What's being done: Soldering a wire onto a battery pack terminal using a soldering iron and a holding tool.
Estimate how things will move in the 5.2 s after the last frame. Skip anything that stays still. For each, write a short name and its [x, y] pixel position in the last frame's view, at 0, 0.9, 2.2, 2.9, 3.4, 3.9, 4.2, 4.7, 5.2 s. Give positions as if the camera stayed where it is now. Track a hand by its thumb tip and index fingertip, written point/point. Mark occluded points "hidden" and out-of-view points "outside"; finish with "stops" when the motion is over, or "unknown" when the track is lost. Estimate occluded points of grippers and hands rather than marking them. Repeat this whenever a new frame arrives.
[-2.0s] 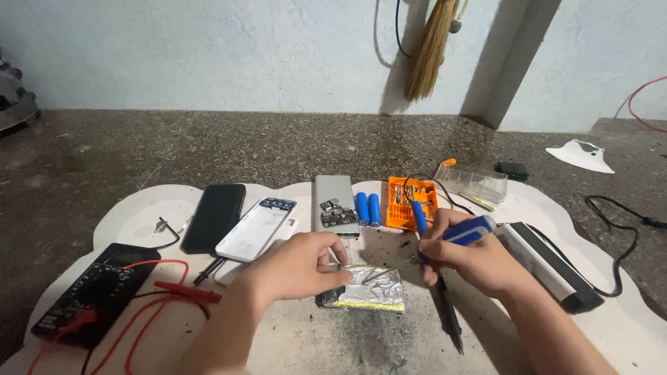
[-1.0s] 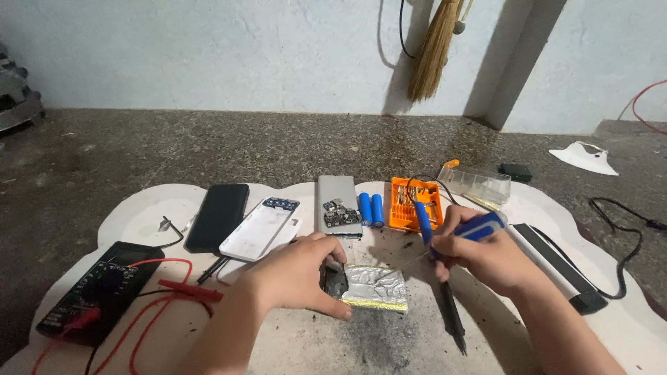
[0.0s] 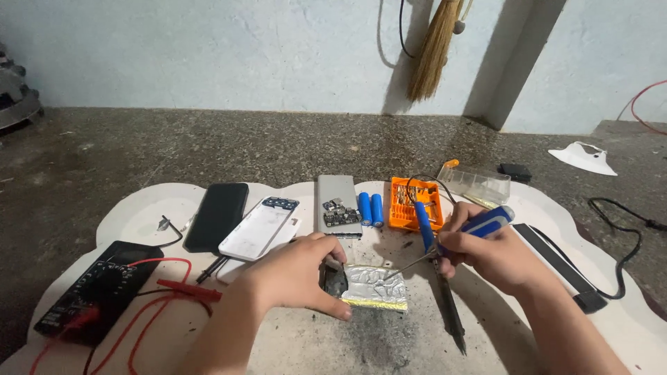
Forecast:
silver foil battery pack: [367, 288] [368, 286] [367, 287] [367, 288] [367, 288] [367, 288] [366, 287] [379, 302] [380, 299]
blue and grey screwdriver: [453, 241] [454, 240] [457, 244] [447, 245] [449, 250] [452, 248] [455, 240] [465, 211] [481, 228]
left hand: [348, 317]/[343, 265] [348, 316]/[343, 265] [347, 316]/[344, 266] [348, 318]/[344, 266] [348, 318]/[345, 265] [347, 318]/[344, 265] [349, 317]/[344, 261] [348, 297]/[362, 261] [342, 262]/[345, 254]
right hand: [441, 242]/[454, 241] [440, 241]/[457, 240] [442, 242]/[463, 241] [431, 248]/[447, 245] [436, 247]/[453, 249] [436, 248]/[454, 250] [439, 243]/[453, 242] [462, 219]/[461, 205] [476, 201]/[481, 210]

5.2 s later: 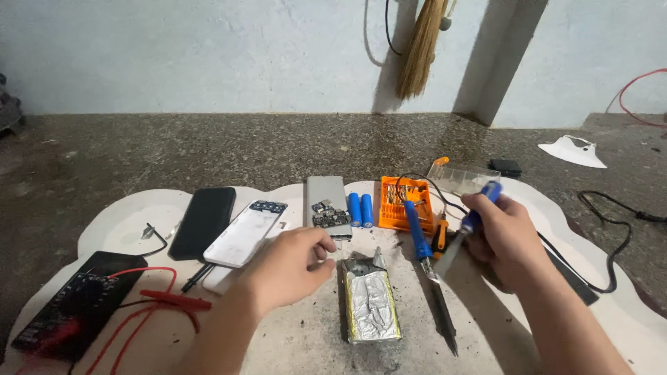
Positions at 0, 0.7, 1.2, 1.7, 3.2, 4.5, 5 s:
blue and grey screwdriver: [469, 225] [457, 264] stops
blue soldering iron: [426, 266] [426, 266] [449, 235] [450, 216] [441, 217] [412, 198] [416, 205]
left hand: [331, 264]/[334, 256] [331, 260]/[330, 255] [332, 280]/[378, 238] [345, 277]/[376, 241] [358, 284]/[356, 273] [357, 288]/[348, 276] [357, 288]/[349, 276]
right hand: [465, 198]/[471, 207] [443, 223]/[464, 227] [443, 213]/[438, 220] [461, 199]/[467, 201] [449, 201]/[454, 205] [410, 180]/[421, 184] [416, 189]/[424, 188]

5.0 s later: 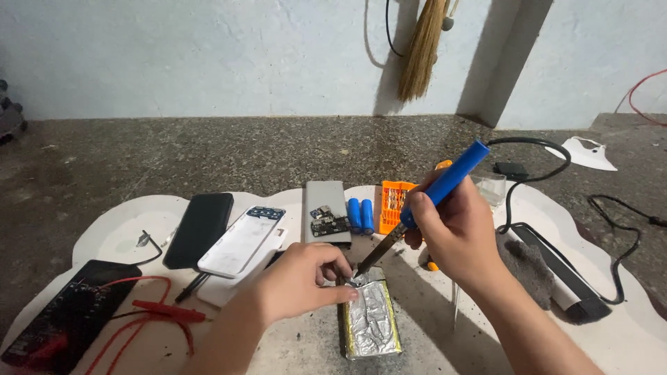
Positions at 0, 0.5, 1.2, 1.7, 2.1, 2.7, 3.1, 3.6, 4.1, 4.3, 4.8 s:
blue soldering iron: [415, 213] [418, 215] [419, 217] [419, 216] [419, 215] [419, 215] [401, 214] [416, 210] [422, 216] [439, 204] [438, 210]
left hand: [355, 298]/[348, 285] [355, 299]/[348, 282] [355, 296]/[350, 282] [354, 296]/[351, 278] [356, 296]/[351, 274] [356, 296]/[353, 271] [356, 296]/[352, 274] [355, 297]/[356, 267] [355, 297]/[355, 272] stops
right hand: [415, 195]/[424, 194] [419, 196]/[427, 194] [423, 195]/[431, 196] [422, 196]/[430, 194] [424, 195]/[431, 195] [423, 197]/[429, 194] [395, 199]/[405, 199] [420, 192]/[427, 195] [426, 196]/[435, 209] [445, 183]/[450, 191] [442, 186]/[451, 194]

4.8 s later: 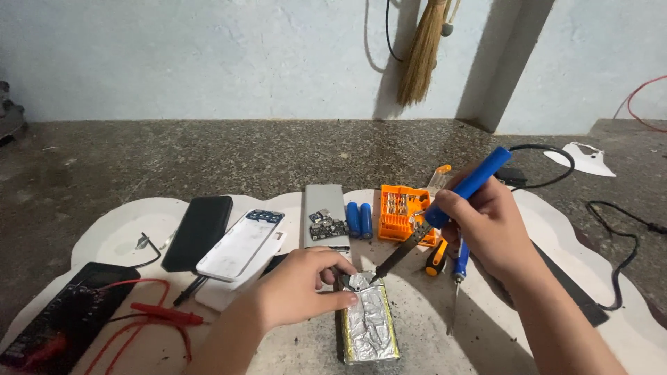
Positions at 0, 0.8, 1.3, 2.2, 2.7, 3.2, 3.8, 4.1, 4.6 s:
blue soldering iron: [437, 216] [425, 221] [423, 220] [425, 216] [426, 217] [428, 217] [435, 218] [440, 221] [441, 224]
right hand: [440, 191]/[450, 199] [430, 196]/[439, 206] [428, 196]/[437, 207] [428, 194]/[435, 202] [428, 196]/[436, 206] [432, 195]/[439, 203] [440, 194]/[446, 200] stops

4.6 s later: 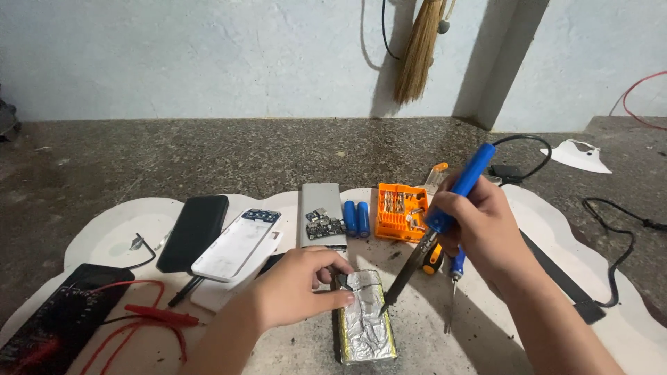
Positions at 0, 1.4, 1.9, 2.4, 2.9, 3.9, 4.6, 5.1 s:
blue soldering iron: [439, 222] [429, 232] [426, 222] [420, 228] [421, 225] [422, 223] [417, 227] [425, 226]
left hand: [350, 299]/[351, 278] [351, 297]/[352, 277] [346, 293]/[351, 275] [347, 290]/[352, 277] [345, 289]/[352, 277] [342, 284]/[352, 276] stops
right hand: [436, 199]/[444, 203] [423, 209]/[432, 211] [427, 200]/[436, 204] [417, 204]/[427, 209] [418, 205]/[427, 208] [422, 199]/[431, 204] [414, 205]/[425, 207] [421, 203]/[431, 205]

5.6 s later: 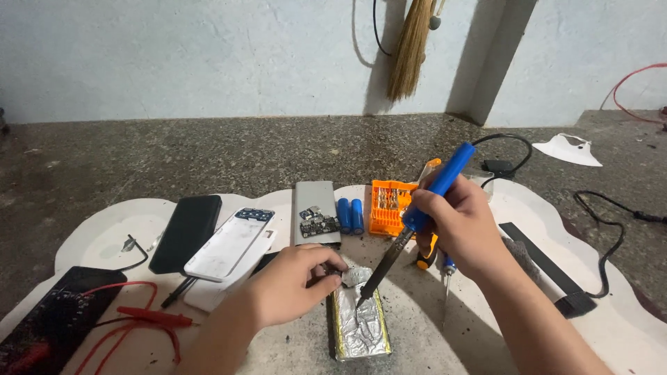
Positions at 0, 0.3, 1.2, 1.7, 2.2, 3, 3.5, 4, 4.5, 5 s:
blue soldering iron: [416, 218] [413, 220] [410, 227] [412, 227] [409, 233] [418, 228] [425, 214] [430, 211] stops
right hand: [415, 195]/[422, 199] [414, 195]/[421, 200] [405, 204]/[414, 204] [406, 204]/[414, 206] [402, 208]/[411, 211] [411, 203]/[419, 202] [427, 190]/[432, 193] [431, 187]/[436, 192] [432, 182]/[438, 187] [429, 181]/[436, 188]

